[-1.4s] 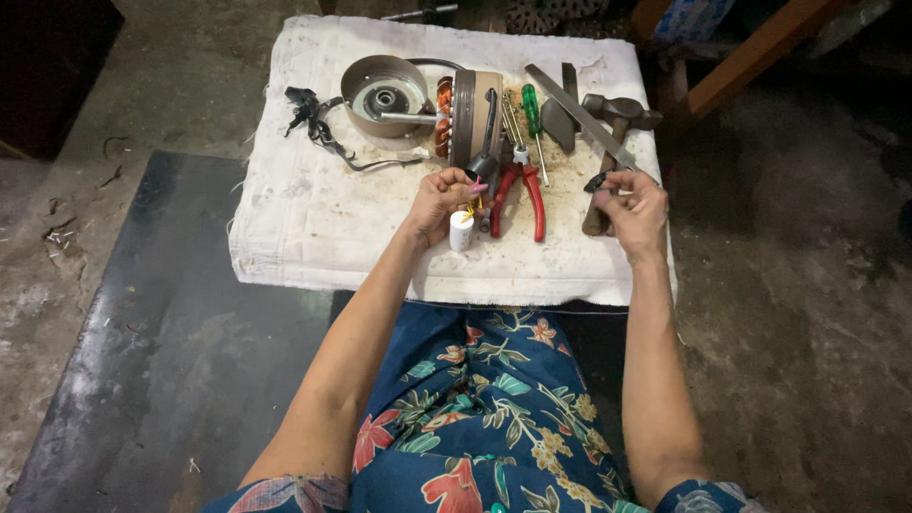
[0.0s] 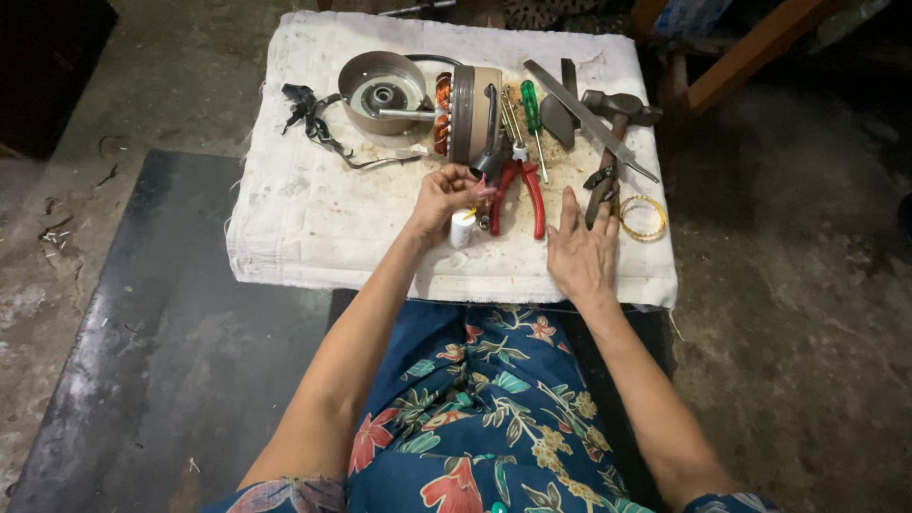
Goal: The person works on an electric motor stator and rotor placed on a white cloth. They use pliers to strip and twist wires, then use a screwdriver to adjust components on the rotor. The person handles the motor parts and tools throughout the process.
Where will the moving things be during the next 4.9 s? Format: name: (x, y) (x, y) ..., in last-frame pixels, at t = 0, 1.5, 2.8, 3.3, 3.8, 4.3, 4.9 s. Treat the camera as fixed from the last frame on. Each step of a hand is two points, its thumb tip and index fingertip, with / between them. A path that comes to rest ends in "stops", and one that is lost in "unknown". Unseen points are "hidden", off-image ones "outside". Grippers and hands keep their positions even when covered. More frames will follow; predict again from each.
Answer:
white capacitor with yellow wires: (462, 228) (467, 201) (467, 201) (472, 203) (470, 218) (474, 228) (464, 223)
black cylindrical cap: (486, 167) (505, 167) (505, 167) (512, 164) (526, 153) (528, 158) (520, 163)
left hand: (479, 193)/(474, 179) (617, 226)/(597, 195) (597, 197)/(578, 194) (475, 168)/(469, 161) (493, 206)/(495, 192) (489, 194)/(491, 189) (477, 187)/(471, 181)
right hand: (548, 226)/(572, 183) (549, 231)/(557, 193) (664, 182)/(672, 173) (501, 173)/(516, 147) (535, 157)/(533, 145) (542, 157)/(532, 147) (530, 160)/(524, 150)

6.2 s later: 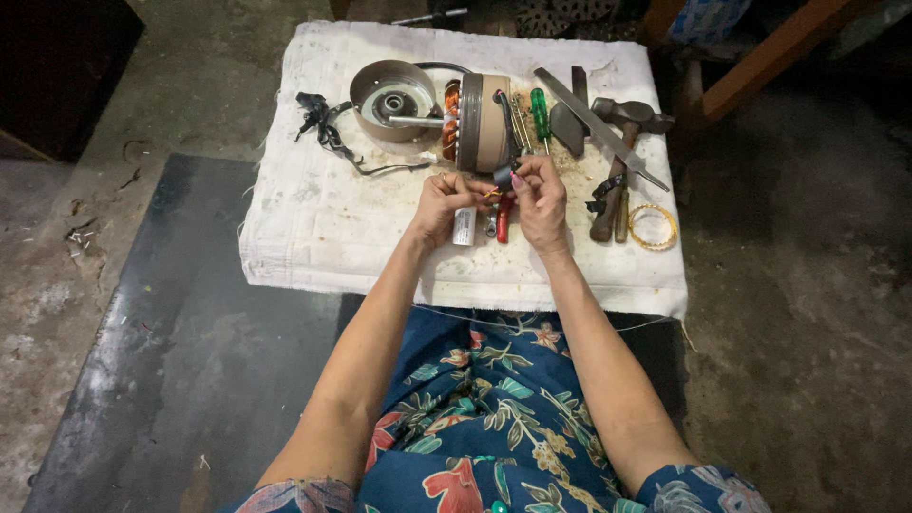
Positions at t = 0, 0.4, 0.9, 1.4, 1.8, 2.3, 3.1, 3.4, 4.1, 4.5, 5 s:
left hand: (476, 198)/(464, 200) (481, 198)/(472, 178) (481, 201)/(471, 179) (485, 202)/(477, 176) (484, 204)/(480, 167) (483, 204)/(480, 168) (484, 204)/(482, 172) (485, 204)/(482, 175) (484, 203)/(481, 176) (480, 202)/(482, 170) (481, 201)/(483, 168)
right hand: (513, 174)/(518, 167) (519, 177)/(523, 173) (497, 194)/(500, 186) (505, 194)/(500, 189) (495, 197)/(486, 184) (495, 194)/(487, 182) (499, 199)/(492, 187) (500, 198)/(497, 187) (493, 197)/(500, 194) (494, 204)/(496, 177) (506, 196)/(503, 170)

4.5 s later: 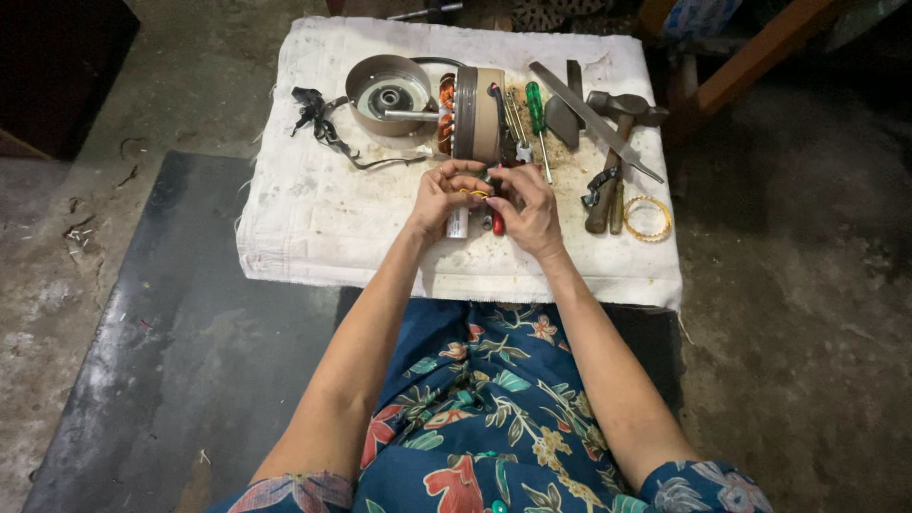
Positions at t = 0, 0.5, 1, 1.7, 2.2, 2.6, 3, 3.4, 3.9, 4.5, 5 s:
left hand: (476, 199)/(478, 168) (478, 199)/(479, 165) (485, 208)/(495, 186) (493, 203)/(497, 193) (492, 194)/(499, 194) (497, 183)/(496, 193) (491, 179)/(491, 187) (496, 184)/(495, 194) (495, 182)/(488, 195) (489, 184)/(482, 194) (493, 192)/(490, 194)
right hand: (490, 201)/(492, 174) (502, 193)/(499, 168) (518, 184)/(519, 173) (491, 199)/(505, 189) (502, 189)/(505, 185) (504, 192)/(509, 191) (507, 189)/(509, 192) (506, 188)/(509, 192) (504, 190)/(509, 192) (511, 184)/(514, 187) (502, 201)/(491, 186)

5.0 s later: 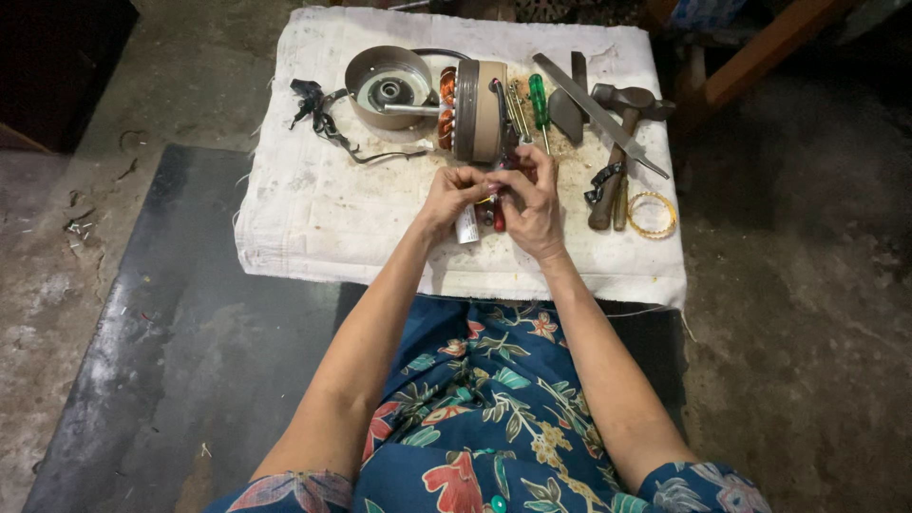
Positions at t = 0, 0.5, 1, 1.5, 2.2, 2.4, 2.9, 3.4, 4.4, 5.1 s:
white capacitor with yellow wires: (466, 225) (467, 226) (467, 225) (467, 224) (463, 224) (463, 224) (473, 221) (563, 160) (579, 150) (577, 152)
black cylindrical cap: (506, 165) (504, 164) (506, 163) (506, 175) (504, 189) (501, 180) stops
left hand: (493, 185)/(490, 188) (485, 204)/(490, 185) (492, 189)/(493, 185) (480, 184)/(481, 186) (458, 166)/(477, 167) (456, 166)/(476, 164) (432, 151)/(473, 155) (438, 153)/(467, 170) stops
right hand: (502, 195)/(491, 180) (500, 189)/(493, 177) (507, 189)/(496, 176) (518, 181)/(516, 172) (486, 190)/(502, 188) (453, 215)/(481, 211) (460, 227)/(475, 210) (549, 169)/(569, 159) (563, 148)/(594, 137) (519, 178)/(556, 151)

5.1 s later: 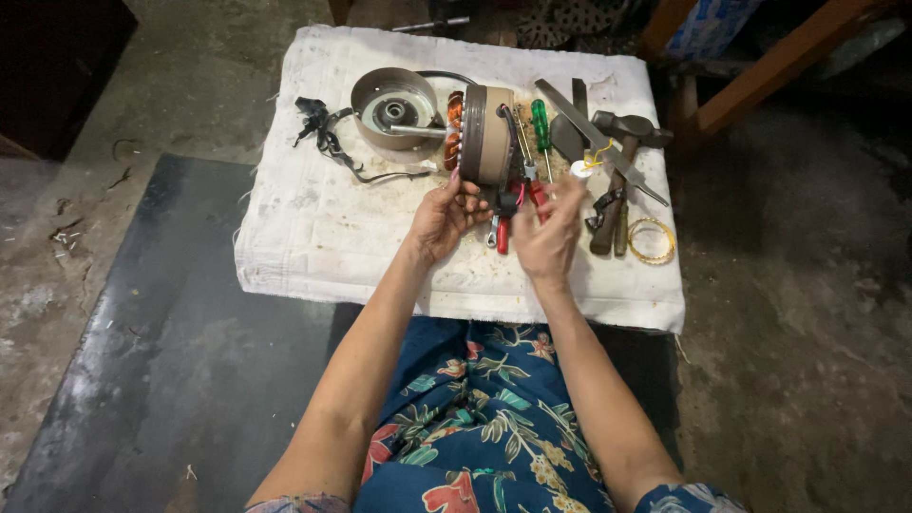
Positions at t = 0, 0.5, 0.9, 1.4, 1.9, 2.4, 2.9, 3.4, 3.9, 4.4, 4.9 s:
black cylindrical cap: (506, 204) (511, 220) (522, 241) (542, 233) (558, 234) (590, 210) (570, 208) (587, 220) stops
red-handled pliers: (527, 195) (527, 195) (527, 195) (527, 195) (527, 195) (527, 195) (527, 195) (559, 174) (570, 170) stops
left hand: (454, 174)/(473, 192) (455, 173)/(474, 191) (455, 175)/(474, 191) (456, 173)/(476, 190) (457, 172)/(476, 189) (459, 173)/(479, 188) (458, 171)/(476, 188) (479, 178)/(476, 201) (500, 144)/(472, 126) (508, 150)/(473, 139) (521, 147)/(471, 138)
right hand: (527, 203)/(564, 178) (498, 228)/(514, 209) (506, 256)/(515, 239) (526, 239)/(539, 217) (550, 240)/(553, 222) (576, 215)/(591, 198) (562, 212)/(577, 190) (533, 189)/(548, 165) (527, 193)/(554, 161) (525, 192)/(553, 162) (529, 188)/(566, 158)

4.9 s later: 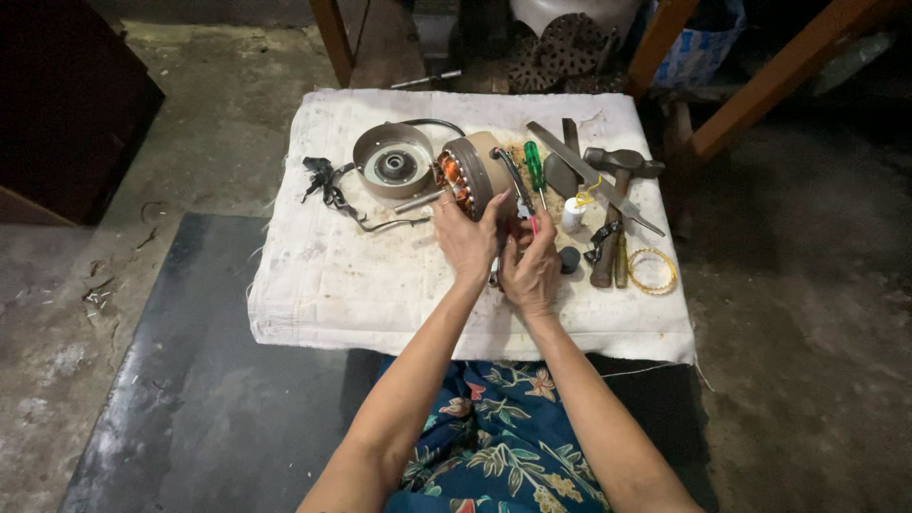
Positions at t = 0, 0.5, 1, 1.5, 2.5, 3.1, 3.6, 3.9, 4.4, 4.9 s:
bowl-shaped metal motor cover: (393, 160) (393, 160) (393, 160) (393, 160) (391, 163) (367, 175) stops
left hand: (500, 198)/(452, 192) (431, 197)/(416, 183) (438, 220)/(435, 227) (464, 221)/(456, 211) (389, 197)/(396, 195) (448, 203)/(452, 130) (501, 181)/(465, 137) (496, 185)/(448, 153) (492, 169)/(450, 150) (490, 169)/(448, 150)
right hand: (509, 236)/(541, 205) (512, 242)/(543, 209) (509, 246)/(537, 205) (509, 247)/(537, 206) (510, 247)/(519, 226) (507, 246)/(515, 230) (501, 242)/(511, 236) (506, 235)/(510, 232) (471, 218)/(483, 226) (469, 216)/(474, 227)

